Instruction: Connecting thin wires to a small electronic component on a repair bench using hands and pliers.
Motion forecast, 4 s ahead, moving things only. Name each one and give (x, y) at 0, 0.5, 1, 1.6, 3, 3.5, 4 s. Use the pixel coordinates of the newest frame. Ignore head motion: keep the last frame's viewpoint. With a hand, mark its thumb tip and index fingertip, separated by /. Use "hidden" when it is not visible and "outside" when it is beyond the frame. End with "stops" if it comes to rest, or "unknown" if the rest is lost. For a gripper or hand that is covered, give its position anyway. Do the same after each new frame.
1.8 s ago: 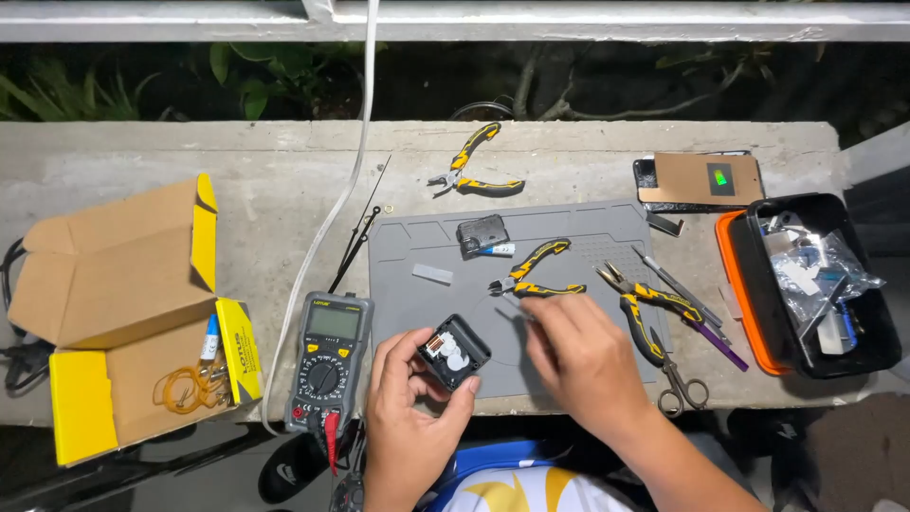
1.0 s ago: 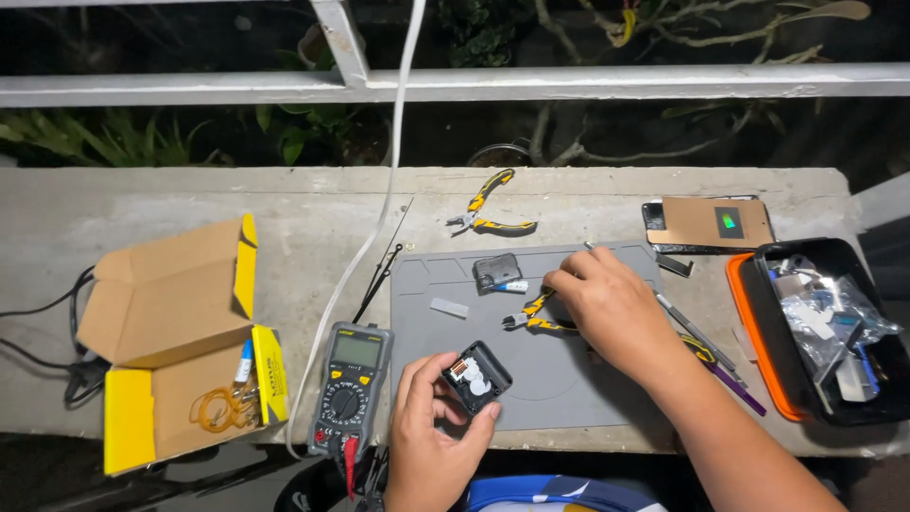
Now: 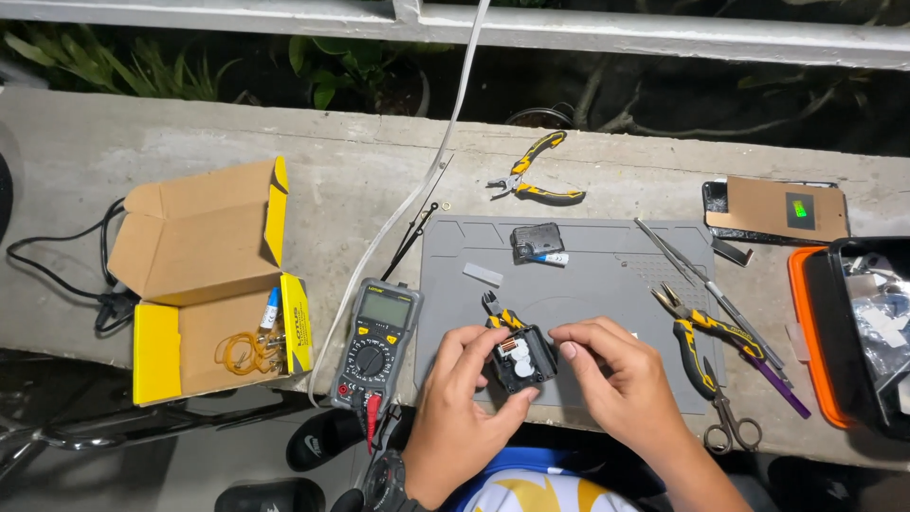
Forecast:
black clock movement with white gears: (522, 360) (516, 363) (522, 348) (515, 348) stops
left hand: (529, 394)/(510, 334) (506, 390)/(514, 327) (505, 378)/(493, 325) (512, 381)/(488, 330) (784, 497)/outside outside outside
right hand: (567, 346)/(549, 339) (549, 350)/(541, 343) (563, 346)/(560, 355) (554, 356)/(552, 364) unknown

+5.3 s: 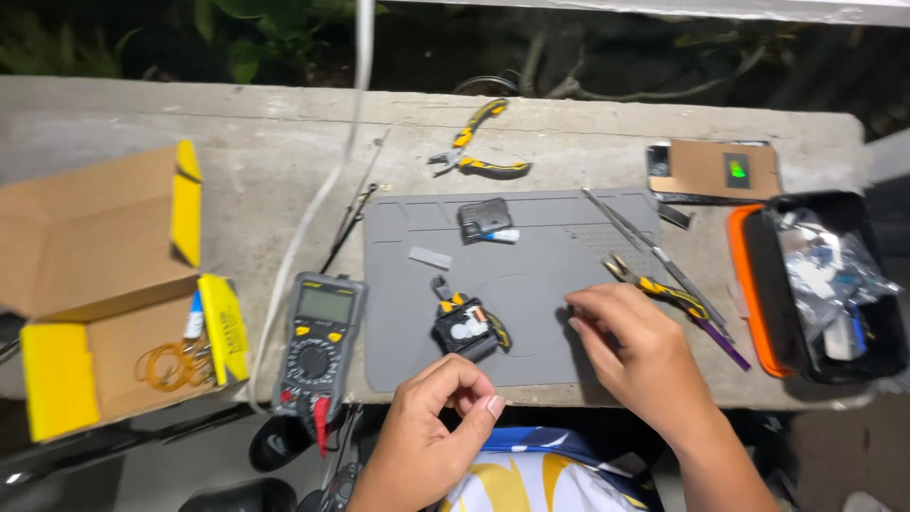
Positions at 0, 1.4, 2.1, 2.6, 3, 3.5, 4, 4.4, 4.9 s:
small silver metal piece: hidden (476, 391) (473, 378) (474, 400) (482, 364) (473, 357) (466, 360) (473, 373) (471, 366)
left hand: (491, 398)/(486, 410) (464, 401)/(462, 387) (456, 396)/(453, 385) (465, 411)/(460, 397) (537, 395)/(528, 362) (540, 428)/(542, 424) (451, 384)/(453, 350) (456, 378)/(460, 359) (444, 372)/(455, 363)
right hand: (576, 322)/(566, 305) (488, 392)/(482, 366) (495, 378)/(485, 370) (487, 393)/(478, 393) (489, 373)/(483, 368) (484, 354)/(479, 354) (480, 354)/(476, 347) (483, 367)/(475, 375) (483, 355)/(479, 362)

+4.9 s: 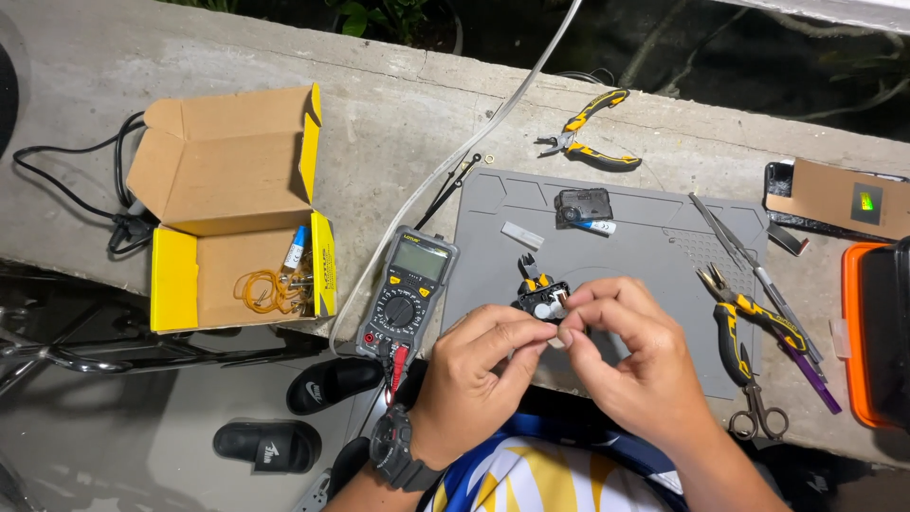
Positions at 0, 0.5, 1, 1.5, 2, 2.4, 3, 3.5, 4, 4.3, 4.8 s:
small silver metal piece: (556, 341) (545, 335) (540, 333) (540, 333) (538, 334) (536, 334) (554, 331) (554, 339) (550, 339) stops
left hand: (537, 339)/(552, 331) (531, 360)/(519, 305) (533, 352)/(520, 299) (530, 349)/(520, 305) (527, 347)/(520, 306) (531, 347)/(524, 327) (538, 347)/(524, 335) (540, 350)/(540, 336) (535, 345)/(542, 332) stops
right hand: (569, 333)/(564, 339) (569, 327)/(559, 327) (561, 321)/(555, 322) (559, 322)/(553, 322) (561, 328)/(553, 321) (559, 326)/(554, 321) (574, 331)/(569, 317) (573, 349)/(566, 335) (573, 353)/(549, 340) (569, 352)/(546, 339) (559, 347)/(554, 337)

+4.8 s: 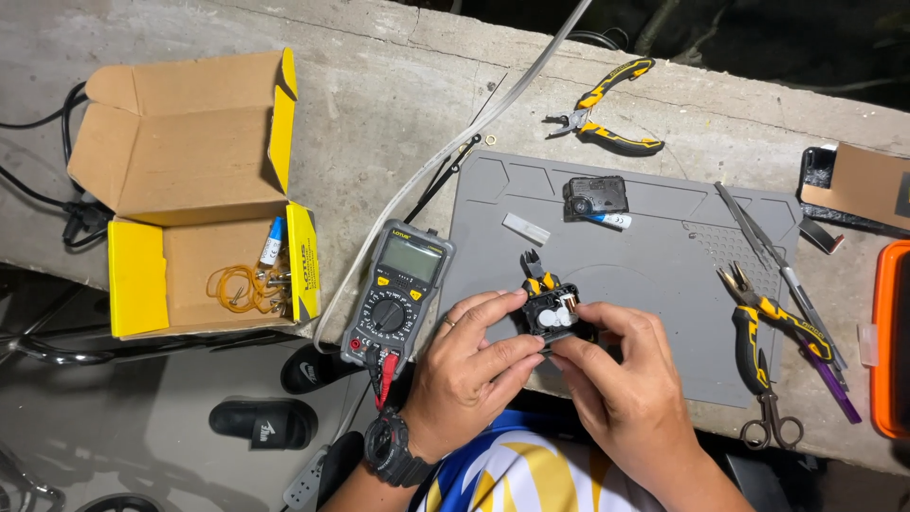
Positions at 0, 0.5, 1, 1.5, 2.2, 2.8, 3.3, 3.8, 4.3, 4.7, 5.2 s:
left hand: (534, 352)/(540, 344) (536, 348)/(537, 341) (538, 348)/(529, 324) (537, 349)/(528, 320) (527, 346)/(527, 319) (524, 341)/(525, 320) (525, 335)/(519, 323) (523, 333)/(520, 322) (532, 337)/(519, 324) (525, 341)/(521, 325) (522, 345)/(522, 324)
right hand: (562, 354)/(557, 343) (588, 356)/(553, 348) (574, 352)/(557, 345) (559, 357)/(557, 342) (564, 367)/(547, 351) (561, 370)/(547, 349) (559, 363)/(546, 345) (563, 359)/(546, 346) (576, 343)/(567, 330) (572, 337)/(555, 333) (564, 335)/(552, 328)

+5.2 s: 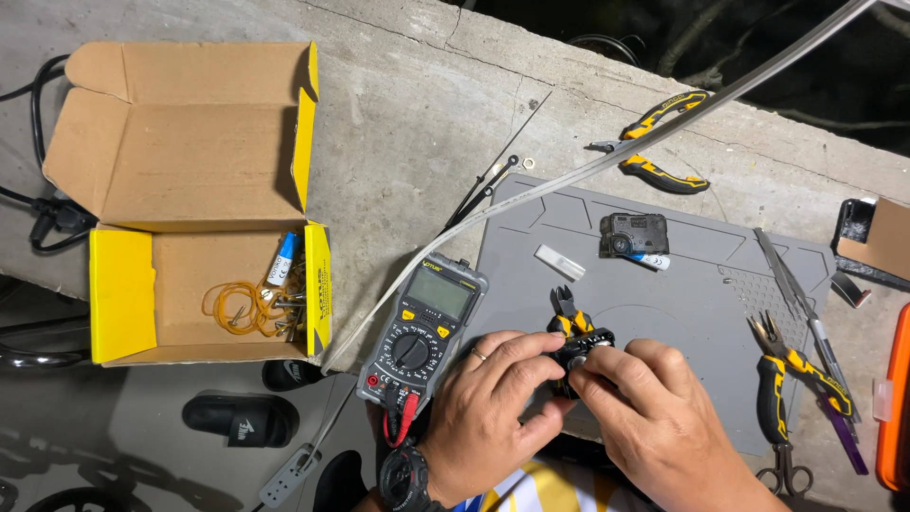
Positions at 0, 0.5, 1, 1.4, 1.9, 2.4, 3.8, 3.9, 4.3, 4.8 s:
black clock movement with white gears: (584, 354) (585, 358) (589, 362) (588, 364) (590, 366) (590, 365) (579, 360) (578, 363) (574, 371) (574, 377)
small silver metal piece: hidden hidden (578, 392) (568, 391) hidden hidden hidden hidden hidden (603, 396)
left hand: (551, 392)/(555, 373) (549, 391)/(555, 373) (564, 393)/(557, 373) (556, 391)/(561, 372) (551, 392)/(562, 371) (555, 391)/(562, 371) (574, 392)/(567, 354) (576, 393)/(571, 342) (566, 396)/(573, 337) (573, 400)/(564, 339)
right hand: (594, 382)/(580, 371) (592, 396)/(583, 381) (601, 406)/(595, 392) (587, 408)/(583, 395) (595, 414)/(575, 400) (596, 418)/(577, 398) (597, 411)/(598, 396) (600, 411)/(600, 396) (603, 408)/(603, 394) (619, 400)/(612, 394)

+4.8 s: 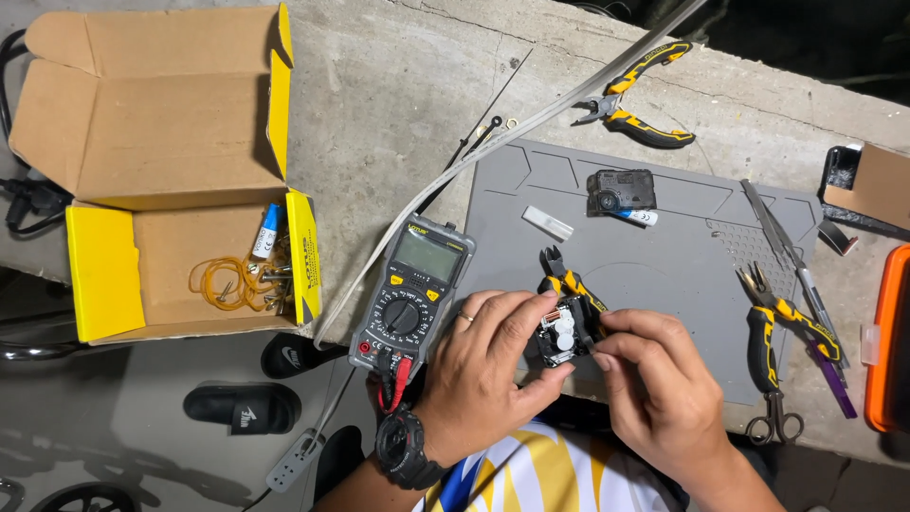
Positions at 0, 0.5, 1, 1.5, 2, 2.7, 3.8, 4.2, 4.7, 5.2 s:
small silver metal piece: (593, 351) (596, 353) hidden hidden hidden hidden hidden (620, 343) stops
right hand: (609, 354)/(602, 349) (615, 355)/(605, 353) (613, 357)/(605, 353) (611, 355)/(598, 354) (604, 352)/(595, 342) (610, 344)/(596, 341) (612, 348)/(602, 348) (640, 347)/(632, 347) stops

